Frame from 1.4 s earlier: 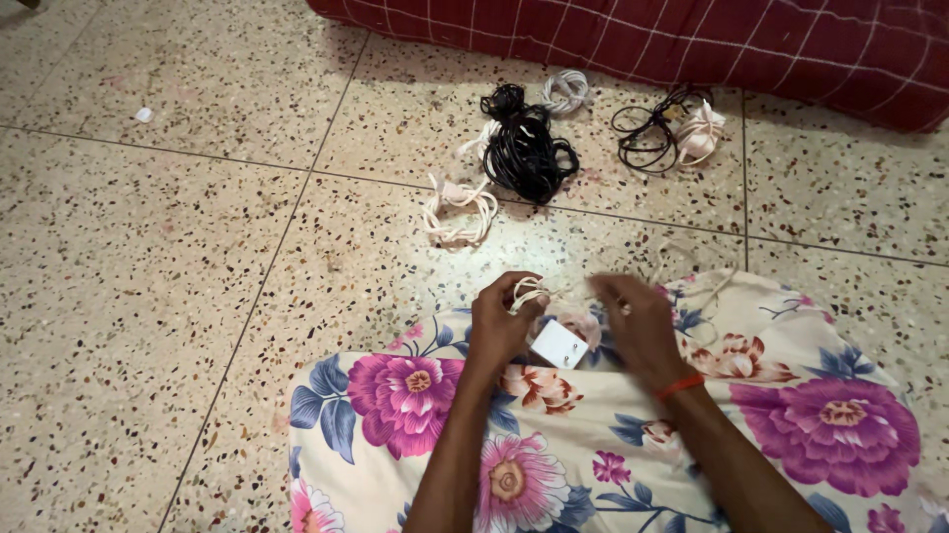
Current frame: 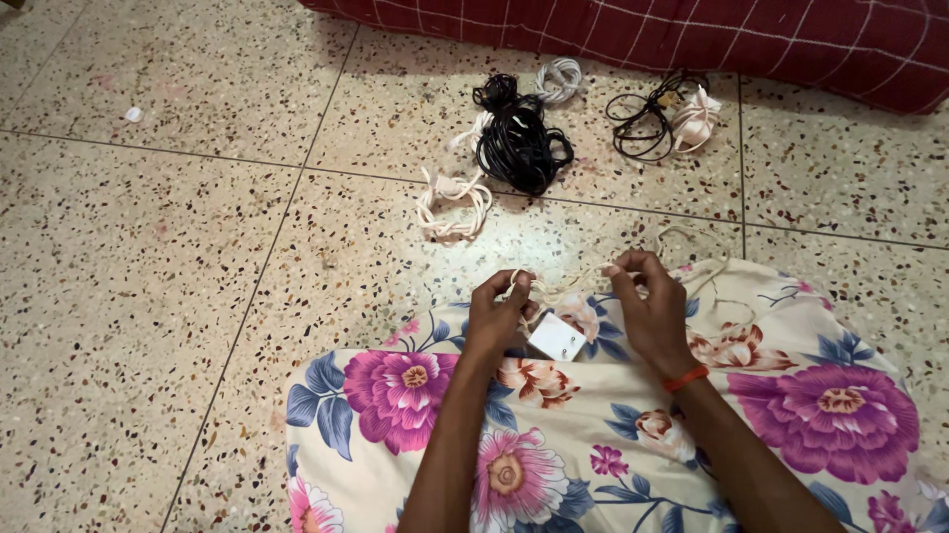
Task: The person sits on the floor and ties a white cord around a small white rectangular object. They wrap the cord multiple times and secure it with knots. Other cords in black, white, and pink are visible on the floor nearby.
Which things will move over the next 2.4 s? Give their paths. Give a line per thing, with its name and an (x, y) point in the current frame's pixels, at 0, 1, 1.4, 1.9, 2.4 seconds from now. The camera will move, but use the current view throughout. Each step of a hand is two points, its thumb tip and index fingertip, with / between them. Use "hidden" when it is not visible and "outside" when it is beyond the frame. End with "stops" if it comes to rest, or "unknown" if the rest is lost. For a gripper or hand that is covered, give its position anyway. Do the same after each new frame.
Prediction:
thin white cord: (578, 281) (547, 328) (646, 293) (569, 300) (581, 291)
right hand: (616, 270)/(618, 269) (569, 345)/(551, 332) (755, 248)/(762, 248) (586, 313)/(592, 262) (620, 275)/(609, 277)

